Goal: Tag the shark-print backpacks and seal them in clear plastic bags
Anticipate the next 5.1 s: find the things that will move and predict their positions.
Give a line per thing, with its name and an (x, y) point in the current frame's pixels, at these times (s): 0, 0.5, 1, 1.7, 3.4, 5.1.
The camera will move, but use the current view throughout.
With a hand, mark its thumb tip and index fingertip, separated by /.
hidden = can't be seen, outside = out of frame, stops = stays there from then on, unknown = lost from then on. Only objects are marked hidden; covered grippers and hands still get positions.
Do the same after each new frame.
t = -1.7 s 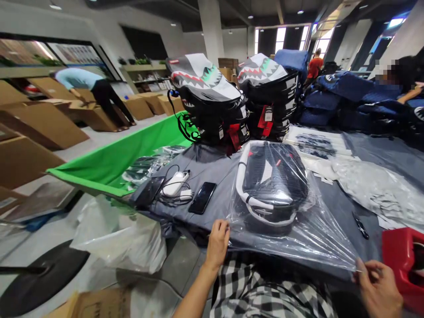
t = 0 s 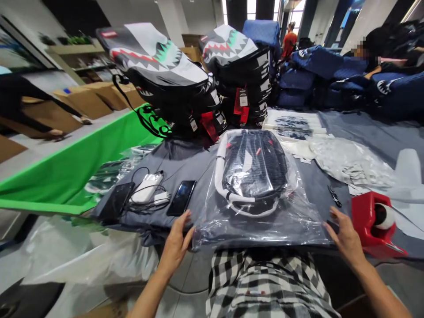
left hand: (193, 227)/(194, 217) (194, 227)/(203, 224) (221, 206)/(217, 199) (248, 210)/(245, 215) unknown
right hand: (323, 221)/(324, 213) (332, 214)/(321, 215) (322, 201)/(314, 205) (324, 202)/(316, 205) (341, 236)/(345, 251) (360, 220)/(365, 225)

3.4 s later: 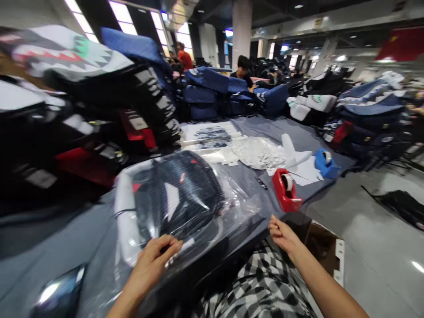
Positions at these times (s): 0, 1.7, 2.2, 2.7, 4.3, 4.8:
backpack in clear plastic bag: hidden (198, 197) (195, 196) (195, 197) hidden (173, 172)
right hand: (270, 212)/(277, 222) (273, 195)/(279, 195) unknown

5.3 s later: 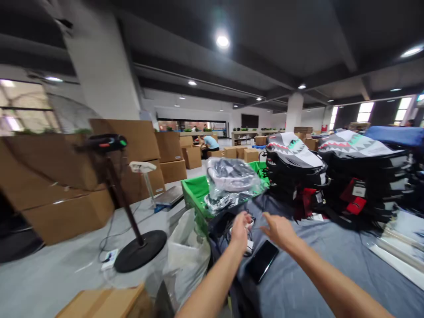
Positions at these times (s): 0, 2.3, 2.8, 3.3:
grey and white shark-print backpack: (293, 152) hidden hidden outside

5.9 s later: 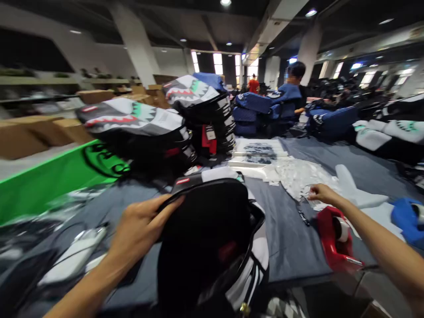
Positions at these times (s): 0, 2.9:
right hand: (300, 199)/(310, 199) (359, 208)/(351, 202)

